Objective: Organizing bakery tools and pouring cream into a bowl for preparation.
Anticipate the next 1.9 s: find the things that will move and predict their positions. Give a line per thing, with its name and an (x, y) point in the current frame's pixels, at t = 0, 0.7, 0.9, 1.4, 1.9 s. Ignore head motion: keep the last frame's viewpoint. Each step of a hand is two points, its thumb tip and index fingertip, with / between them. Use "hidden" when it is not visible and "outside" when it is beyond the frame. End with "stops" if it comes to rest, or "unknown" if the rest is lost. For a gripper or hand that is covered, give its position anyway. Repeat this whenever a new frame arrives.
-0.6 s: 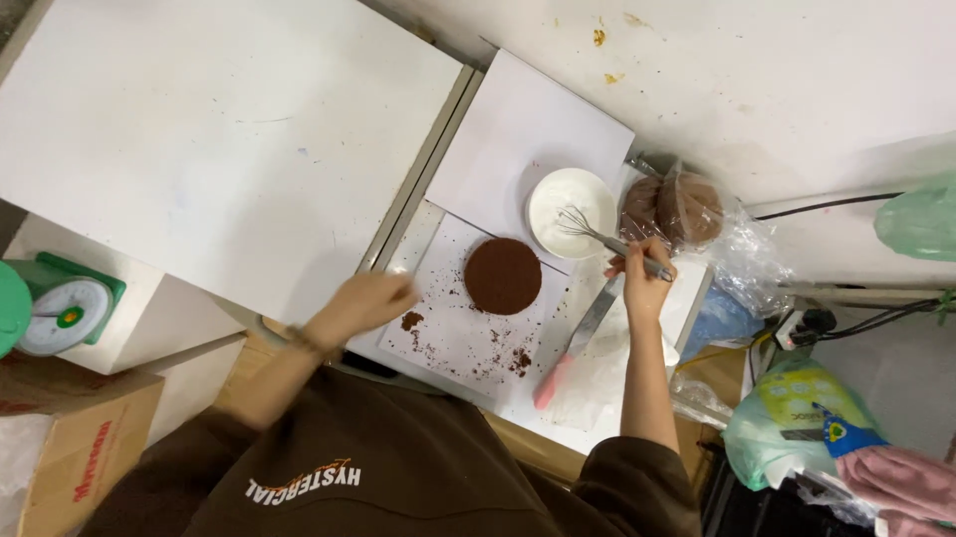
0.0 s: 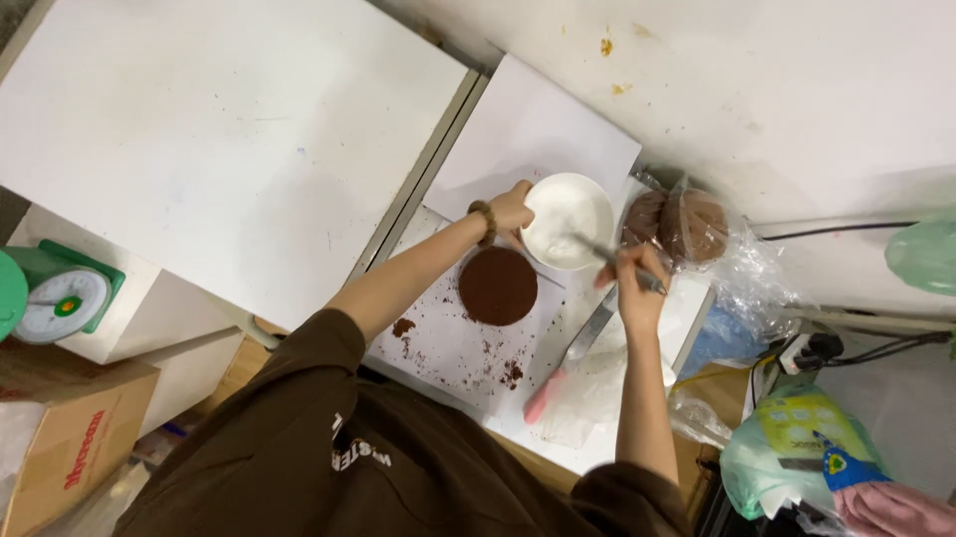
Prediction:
white bowl of cream: (568, 221) (443, 285) (401, 299) (284, 302) (240, 297)
metal whisk with grey handle: (608, 255) (533, 335) (486, 346) (398, 323) (362, 348)
left hand: (526, 226)/(533, 191) (391, 289)/(406, 241) (354, 289)/(378, 244) (255, 252)/(305, 231) (210, 239)/(278, 223)
right hand: (636, 252)/(630, 266) (553, 332)/(545, 337) (504, 341)/(497, 353) (440, 329)/(424, 344) (395, 333)/(378, 354)

